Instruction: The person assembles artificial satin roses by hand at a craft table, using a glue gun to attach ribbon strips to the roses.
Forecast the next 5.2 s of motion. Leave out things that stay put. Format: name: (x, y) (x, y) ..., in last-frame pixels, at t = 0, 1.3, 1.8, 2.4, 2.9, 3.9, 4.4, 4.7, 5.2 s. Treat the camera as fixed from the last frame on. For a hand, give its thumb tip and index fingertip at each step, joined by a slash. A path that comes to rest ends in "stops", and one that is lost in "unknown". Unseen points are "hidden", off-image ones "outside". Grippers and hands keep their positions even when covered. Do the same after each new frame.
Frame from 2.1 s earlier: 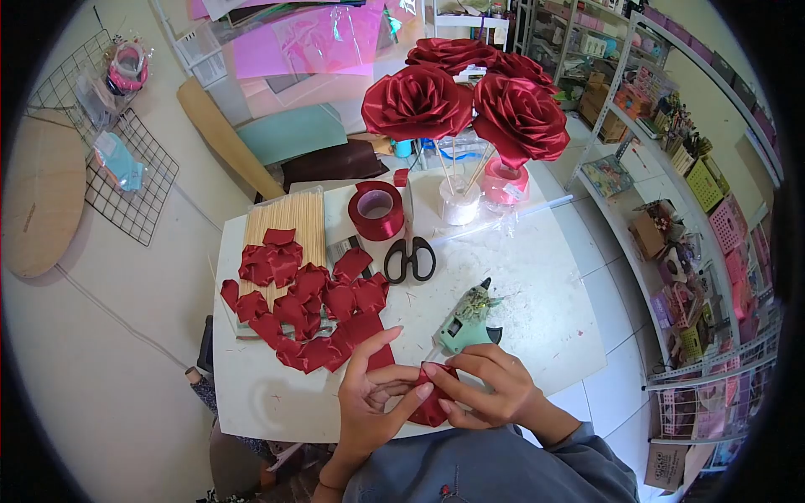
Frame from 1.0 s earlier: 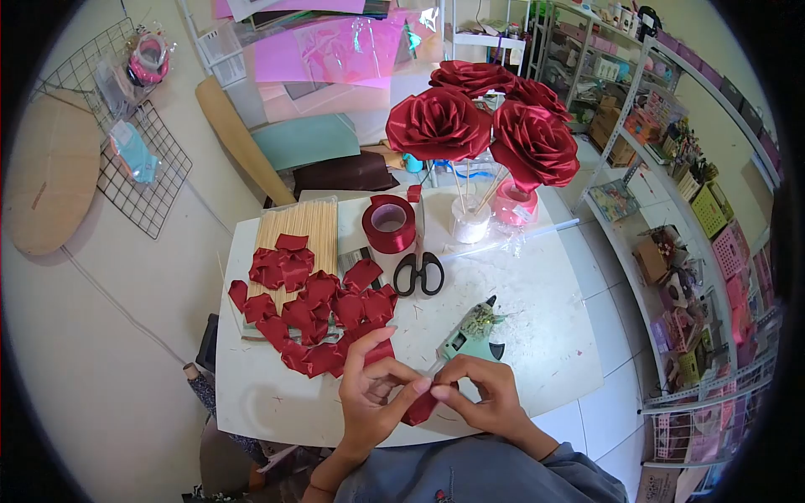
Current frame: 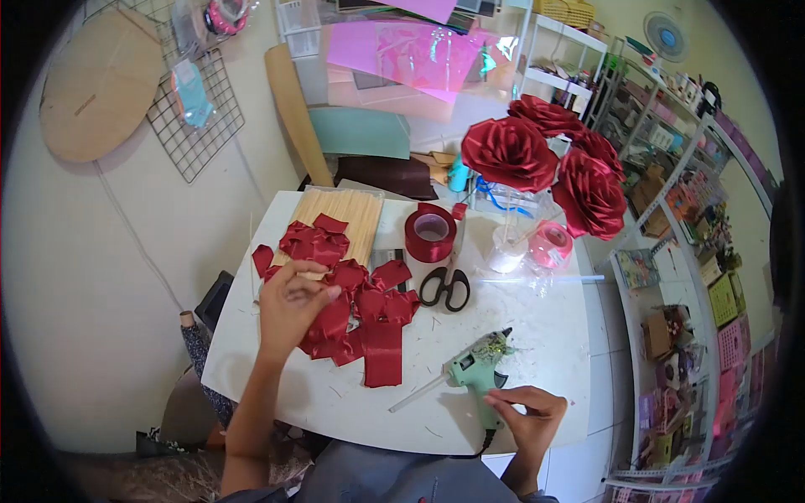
mint green glue gun: (479, 366) (479, 366) (479, 366) (477, 366) (523, 371) (511, 392) (502, 389) (501, 390) (510, 388)
red satin ribbon piece: (382, 356) (382, 356) (382, 356) (382, 356) (382, 356) (423, 358) (439, 366) (440, 367) (433, 352)
left hand: (334, 291)/(318, 269) (383, 356)/(364, 348) (330, 310)/(327, 296) (307, 295)/(308, 287) (354, 330)/(336, 315) (414, 355)/(413, 338) (437, 373)/(442, 342) (438, 373)/(445, 344) (435, 362)/(434, 326)
right hand: (486, 403)/(491, 392) (465, 406)/(505, 375) (465, 405)/(508, 373) (467, 402)/(505, 370) (495, 403)/(509, 374) (485, 412)/(481, 394) (471, 409)/(475, 394) (470, 408)/(473, 397) (480, 406)/(479, 392)

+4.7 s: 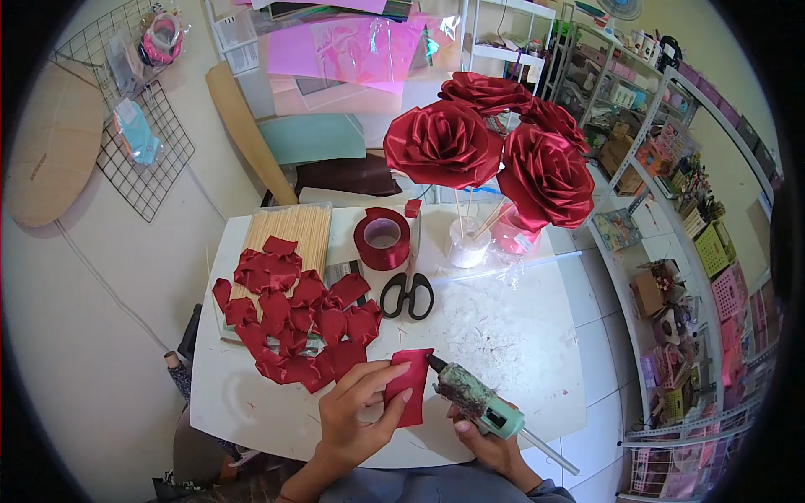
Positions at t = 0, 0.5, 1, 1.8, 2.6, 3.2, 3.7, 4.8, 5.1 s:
mint green glue gun: (478, 400) (488, 397) (457, 415) (466, 372) stops
red satin ribbon piece: (406, 386) (394, 374) (374, 355) (363, 364) (432, 422) (427, 439) (431, 436) (426, 442) (425, 429)
left hand: (405, 394)/(404, 365) (398, 383)/(388, 349) (379, 376)/(359, 340) (372, 383)/(335, 327) (430, 442)/(432, 388) (429, 455)/(429, 401) (430, 450)/(439, 398) (426, 457)/(437, 402) (422, 448)/(429, 392)
right hand: (448, 423)/(452, 408) (458, 419)/(456, 402) (432, 439)/(441, 425) (469, 403)/(494, 368) (459, 421)/(460, 404) (458, 427)/(448, 418) (445, 415)/(474, 372) (442, 420)/(473, 377) (454, 415)/(476, 361)

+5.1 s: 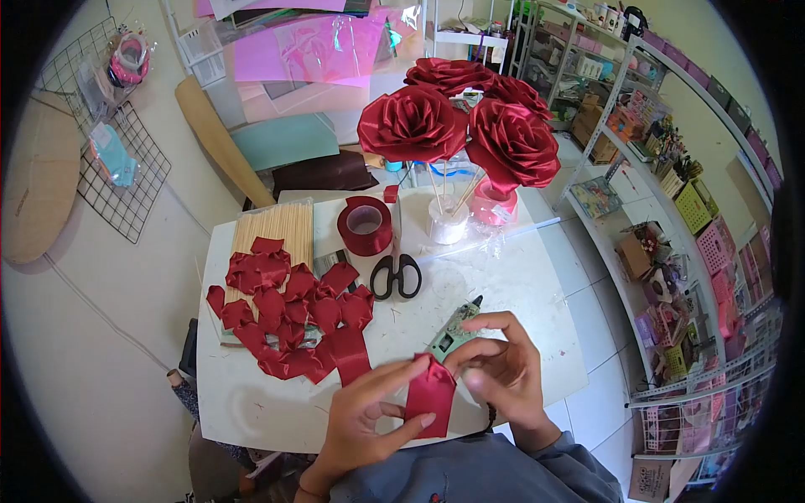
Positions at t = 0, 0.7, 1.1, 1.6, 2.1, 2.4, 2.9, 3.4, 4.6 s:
red satin ribbon piece: (430, 397) (419, 378) (415, 371) (413, 370) (404, 362) (405, 364) (406, 368) (397, 385) (366, 389)
left hand: (430, 418)/(428, 360) (422, 401)/(401, 343) (413, 393)/(395, 343) (414, 399)/(391, 341) (409, 385)/(372, 333) (409, 388)/(371, 336) (404, 392)/(367, 335) (383, 388)/(343, 325) (347, 375)/(315, 342)
right hand: (455, 379)/(469, 323) (441, 414)/(443, 402) (433, 404)/(438, 391) (432, 401)/(451, 367) (427, 383)/(428, 394) (421, 384)/(429, 394) (441, 387)/(436, 400) (417, 396)/(426, 407) (397, 397)/(396, 397)

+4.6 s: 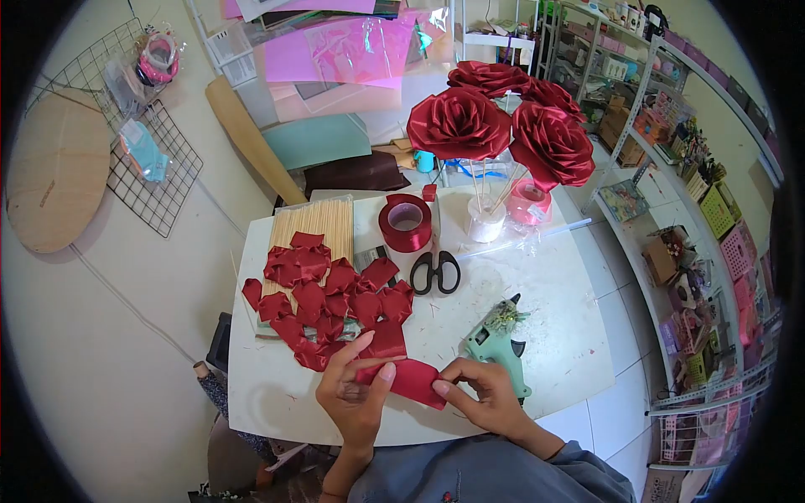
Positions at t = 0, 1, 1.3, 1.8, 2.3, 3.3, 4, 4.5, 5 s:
mint green glue gun: (497, 341) (497, 341) (497, 341) (497, 340) (497, 366) (490, 369) (477, 388) (498, 340) (499, 322)
red satin ribbon piece: (407, 380) (418, 397) (427, 408) (405, 359) (417, 351) (425, 356) (404, 345) (405, 350) (461, 377)
left hand: (390, 365)/(359, 333) (327, 382)/(318, 358) (428, 414)/(451, 390) (415, 364)/(411, 331) (418, 352)/(415, 319) (420, 356)/(419, 326) (400, 347)/(390, 317) (394, 348)/(370, 310) (456, 370)/(458, 341)
right hand: (438, 388)/(435, 388) (448, 400)/(452, 394) (459, 400)/(468, 380) (505, 376)/(519, 341) (474, 396)/(477, 363) (465, 397)/(471, 382) (457, 416)/(473, 403) (498, 364)/(518, 341) (477, 365)/(477, 338)

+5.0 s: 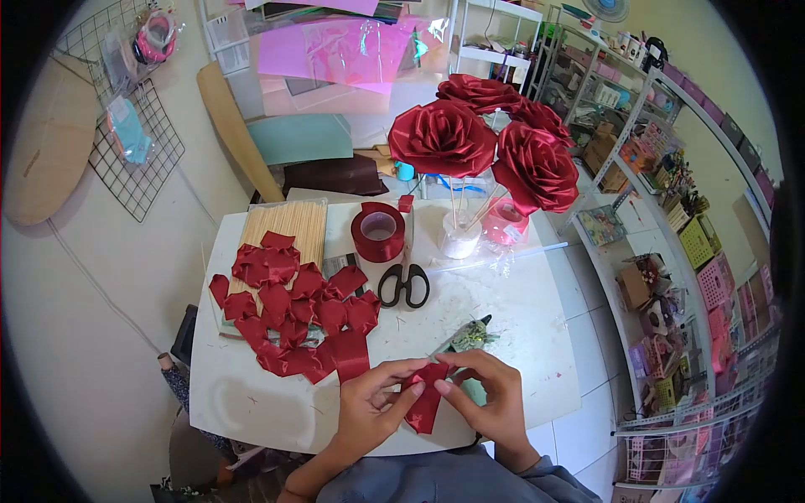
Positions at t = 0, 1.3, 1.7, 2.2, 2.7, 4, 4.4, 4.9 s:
red satin ribbon piece: (424, 395) (419, 402) (413, 400) (412, 400) (396, 391) (428, 407) (413, 420) (408, 426)
left hand: (418, 387)/(422, 358) (416, 390)/(403, 369) (409, 385)/(373, 360) (409, 386)/(369, 373) (394, 379)/(355, 361) (421, 411)/(410, 362) (410, 412)/(399, 361) (406, 415)/(378, 350)
right hand: (441, 384)/(442, 357) (427, 389)/(432, 368) (426, 386)/(448, 347) (427, 387)/(452, 358) (405, 406)/(426, 343) (443, 386)/(444, 370) (434, 402)/(424, 390) (424, 420)/(415, 395)

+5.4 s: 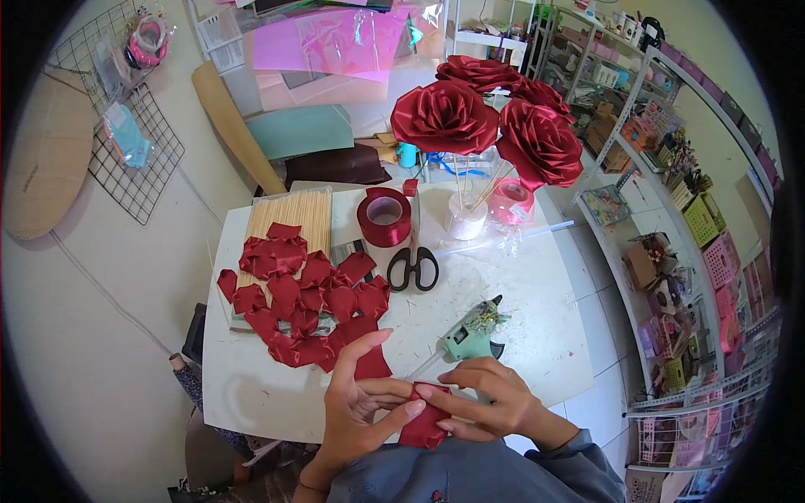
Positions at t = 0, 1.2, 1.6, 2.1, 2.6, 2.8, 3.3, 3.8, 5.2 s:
red satin ribbon piece: (426, 417) (429, 397) (425, 407) (278, 284) (267, 293) stops
left hand: (418, 401)/(377, 331) (417, 380)/(378, 320) (415, 389)/(378, 321) (294, 287)/(275, 260) (277, 285)/(269, 272) (252, 294)/(238, 274) (196, 245)/(201, 210) (264, 201)/(271, 131) (380, 411)/(375, 403)
right hand: (441, 411)/(427, 388) (431, 399)/(442, 332) (424, 406)/(428, 342) (555, 338)/(580, 286) (682, 343)/(688, 341) (671, 338)/(673, 340) (509, 369)/(528, 356) (316, 321)/(293, 249) (423, 419)/(472, 335)

